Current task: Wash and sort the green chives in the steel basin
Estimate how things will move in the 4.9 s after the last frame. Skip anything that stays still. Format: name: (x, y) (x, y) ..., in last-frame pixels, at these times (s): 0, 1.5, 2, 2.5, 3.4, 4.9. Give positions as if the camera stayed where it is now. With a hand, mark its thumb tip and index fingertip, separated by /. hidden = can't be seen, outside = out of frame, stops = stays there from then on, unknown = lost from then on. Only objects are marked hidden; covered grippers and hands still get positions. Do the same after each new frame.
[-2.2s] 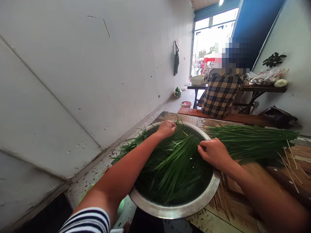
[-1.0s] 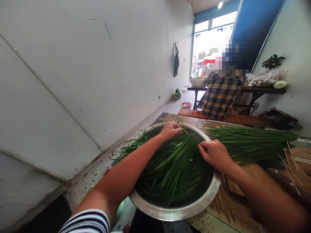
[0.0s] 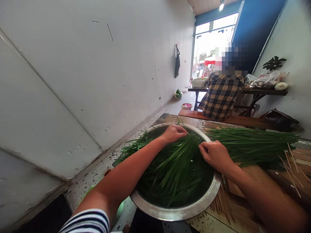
left hand: (187, 135)/(188, 135) (181, 132)/(182, 130) (181, 132)/(182, 130) (187, 138)/(188, 136) (178, 133)/(182, 133) (186, 135)/(187, 135)

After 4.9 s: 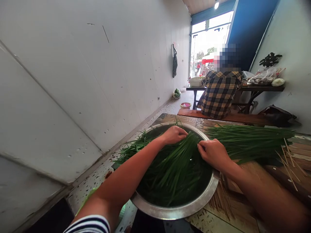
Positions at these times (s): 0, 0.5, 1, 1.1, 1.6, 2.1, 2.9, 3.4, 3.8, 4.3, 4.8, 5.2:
left hand: (184, 134)/(186, 135) (172, 132)/(172, 131) (173, 131)/(173, 130) (172, 130)/(172, 130) (173, 127)/(173, 129) (179, 130)/(180, 132) (177, 127)/(179, 127) (171, 130)/(169, 131) (176, 130)/(176, 130) (179, 130)/(180, 129) (179, 131)/(181, 130) (173, 126)/(172, 127)

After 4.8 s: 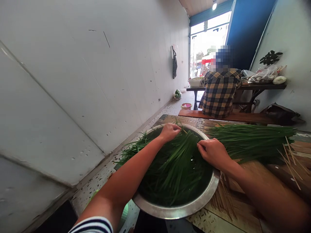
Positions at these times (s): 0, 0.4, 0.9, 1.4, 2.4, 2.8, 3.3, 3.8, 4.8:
left hand: (180, 131)/(181, 131) (174, 127)/(173, 128) (169, 130)/(169, 130) (179, 130)/(179, 130) (178, 133)/(178, 131) (179, 130)/(179, 131) (178, 129)/(180, 128) (180, 130)/(183, 129) (179, 130)/(179, 128)

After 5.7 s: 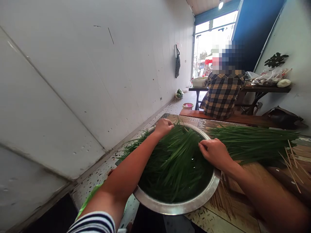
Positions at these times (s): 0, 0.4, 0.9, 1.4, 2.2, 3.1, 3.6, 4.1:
left hand: (174, 127)/(173, 127) (172, 131)/(172, 130) (181, 129)/(180, 128) (185, 132)/(186, 131) (174, 130)/(175, 130) (176, 130)/(177, 129) (178, 125)/(179, 128) (182, 130)/(181, 128)

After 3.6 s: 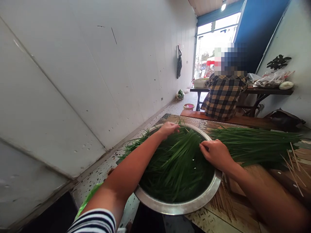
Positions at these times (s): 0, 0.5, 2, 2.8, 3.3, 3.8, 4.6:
left hand: (180, 126)/(180, 129) (183, 130)/(182, 129) (183, 130)/(184, 130) (178, 132)/(180, 130) (179, 136)/(179, 135) (181, 131)/(181, 131) (182, 130)/(182, 129)

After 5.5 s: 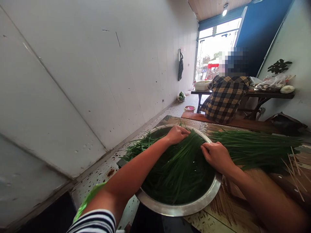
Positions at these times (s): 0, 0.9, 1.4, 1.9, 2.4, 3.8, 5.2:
left hand: (187, 135)/(189, 134) (178, 129)/(178, 131) (183, 132)/(185, 131) (182, 131)/(184, 130) (183, 132)/(186, 131) (178, 131)/(179, 130) (184, 129)/(184, 131)

